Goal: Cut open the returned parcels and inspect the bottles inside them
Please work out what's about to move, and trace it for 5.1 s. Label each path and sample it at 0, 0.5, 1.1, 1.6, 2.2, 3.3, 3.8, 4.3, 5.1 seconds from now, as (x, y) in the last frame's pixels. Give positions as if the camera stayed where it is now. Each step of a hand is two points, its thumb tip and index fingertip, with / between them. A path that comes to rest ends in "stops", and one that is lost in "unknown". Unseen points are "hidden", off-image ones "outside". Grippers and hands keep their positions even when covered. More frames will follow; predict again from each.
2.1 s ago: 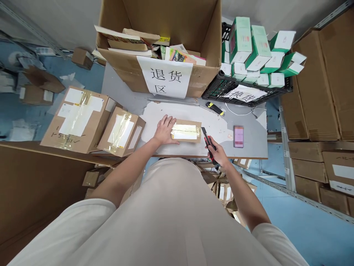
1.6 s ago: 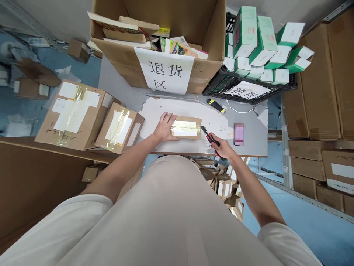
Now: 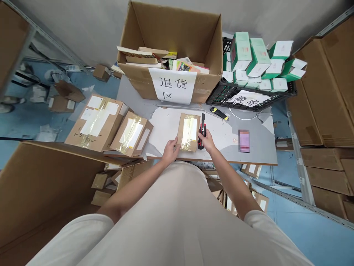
small taped cardboard parcel: (189, 132) (189, 132) (187, 131) (184, 135) (187, 137) stops
red and black utility knife: (202, 132) (204, 141) (202, 149) (209, 130) (211, 149) (214, 159) (216, 150) (208, 143) (208, 134)
left hand: (179, 145)/(177, 137) (178, 136)/(177, 133) (180, 117)/(182, 114) (173, 142)/(164, 130) (184, 149)/(181, 127) (184, 148)/(182, 126) (183, 144)/(178, 126) (176, 147)/(165, 132) (170, 136)/(168, 134)
right hand: (198, 133)/(201, 131) (200, 144)/(201, 142) (200, 146)/(200, 146) (207, 128)/(206, 127) (209, 150)/(211, 140) (211, 164)/(211, 152) (214, 155)/(219, 141) (204, 146)/(205, 144) (203, 135)/(205, 138)

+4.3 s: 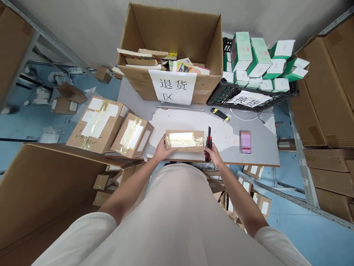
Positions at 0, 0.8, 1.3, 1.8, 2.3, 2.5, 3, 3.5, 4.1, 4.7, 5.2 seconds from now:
red and black utility knife: (209, 144) (209, 134) (210, 140) (211, 134) (209, 133) (200, 134) (206, 122) (217, 130) (214, 138) (209, 148) (209, 148)
left hand: (177, 149)/(165, 133) (171, 138)/(168, 135) (171, 144)/(166, 137) (170, 139)/(169, 139) (174, 141)/(169, 135) (174, 142)/(169, 136) (174, 142)/(167, 134) (178, 146)/(175, 122) (183, 150)/(173, 124) (181, 144)/(173, 124) (171, 140)/(173, 131)
right hand: (204, 148)/(206, 146) (204, 136)/(205, 139) (203, 146)/(205, 142) (204, 139)/(208, 142) (200, 142)/(206, 133) (197, 142)/(200, 133) (203, 127)/(207, 126) (216, 133)/(216, 132) (199, 146)/(198, 135) (193, 152)/(190, 149) (204, 149)/(204, 147)

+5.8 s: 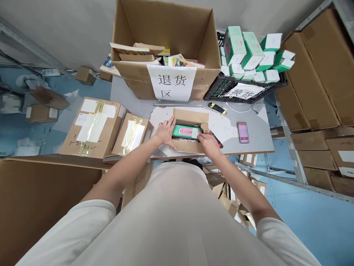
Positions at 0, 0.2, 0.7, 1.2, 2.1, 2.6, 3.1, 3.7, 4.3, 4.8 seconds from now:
small taped cardboard parcel: (187, 133) (187, 134) (189, 133) (189, 131) (187, 133) (184, 112) stops
green and white product box: (186, 132) (184, 133) (188, 131) (189, 131) (213, 134) (214, 131) (190, 141) stops
left hand: (177, 149)/(175, 119) (178, 150)/(175, 119) (179, 148)/(175, 120) (178, 149)/(175, 121) (177, 146)/(178, 121) (176, 131)/(169, 105) (177, 130)/(167, 107) (189, 143)/(187, 129) (192, 153)/(188, 133) (192, 153)/(177, 127)
right hand: (202, 140)/(197, 136) (196, 136)/(193, 128) (199, 138)/(195, 125) (187, 137)/(186, 124) (220, 146)/(222, 127) (221, 144)/(225, 124) (192, 147)/(190, 134) (193, 148)/(194, 136) (198, 146)/(193, 143) (197, 148)/(200, 132)

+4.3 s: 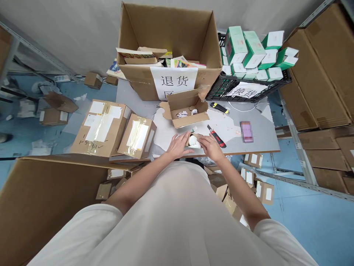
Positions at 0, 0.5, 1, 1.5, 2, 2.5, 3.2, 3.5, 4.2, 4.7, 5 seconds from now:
green and white product box: (193, 143) (194, 142) (194, 143) (191, 141) (194, 138) (190, 142) (194, 140) (192, 142) (192, 143) (201, 142) (201, 142)
cream bottle with metal lid: hidden hidden hidden hidden hidden hidden hidden (190, 141) (195, 137) (204, 106) (210, 104)
left hand: (195, 152)/(191, 132) (195, 152)/(180, 127) (195, 150)/(196, 138) (194, 146)/(194, 134) (176, 133)/(179, 130) (183, 137)/(186, 139) (191, 144)/(193, 141) (192, 152)/(193, 131) (193, 150)/(192, 135) (200, 133)/(189, 119) (207, 132)/(198, 122)
right hand: (201, 145)/(196, 143) (200, 147)/(202, 131) (195, 152)/(196, 137) (201, 148)/(212, 135) (203, 141)/(211, 125) (190, 150)/(185, 138) (200, 148)/(192, 147) (197, 147)/(192, 140) (204, 141)/(198, 129) (219, 86)/(211, 69) (229, 80)/(211, 70)

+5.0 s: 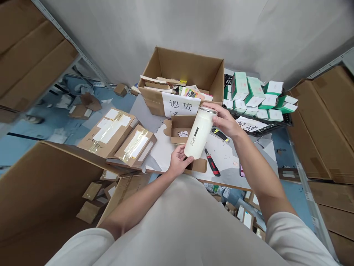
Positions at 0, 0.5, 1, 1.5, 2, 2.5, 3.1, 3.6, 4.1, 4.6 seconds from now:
green and white product box: (194, 165) (194, 165) (194, 165) (194, 165) (191, 165) (187, 167) (189, 166) (189, 166) (189, 164) (186, 164)
cream bottle with metal lid: (200, 133) (206, 134) (207, 137) (200, 137) (201, 145) (200, 164) (200, 163) (184, 167) hidden hidden
left hand: (193, 157)/(189, 146) (202, 161)/(192, 146) (193, 158)/(195, 149) (177, 151)/(191, 150) (179, 157)/(187, 149) (187, 174)/(189, 152) (184, 154)/(188, 152) (183, 155)/(185, 155) (184, 170)/(185, 159) (186, 172)/(182, 151)
right hand: (213, 119)/(203, 106) (218, 120)/(212, 110) (218, 124)/(215, 113) (220, 121)/(211, 110) (212, 143)/(216, 128) (210, 170)/(223, 162) (207, 166)/(219, 157) (180, 170)/(187, 163) (189, 168)/(196, 158) (187, 170)/(187, 158)

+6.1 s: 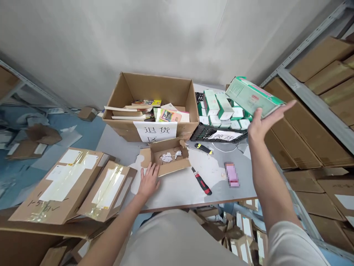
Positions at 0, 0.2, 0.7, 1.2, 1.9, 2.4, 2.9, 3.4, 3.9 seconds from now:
small taped cardboard parcel: (169, 157) (169, 157) (168, 157) (169, 158) (170, 183) (260, 246) outside outside outside
green and white product box: (253, 98) (234, 100) (228, 102) (229, 103) (229, 103) (229, 103) (229, 103) (229, 103) hidden
left hand: (157, 179)/(159, 166) (156, 179)/(159, 167) (157, 178)/(159, 166) (157, 179)/(153, 166) (158, 205)/(153, 182) unknown
right hand: (258, 111)/(293, 100) (234, 104)/(253, 97) (228, 110)/(253, 103) (181, 165)/(184, 155) (178, 204)/(190, 186) outside outside outside outside

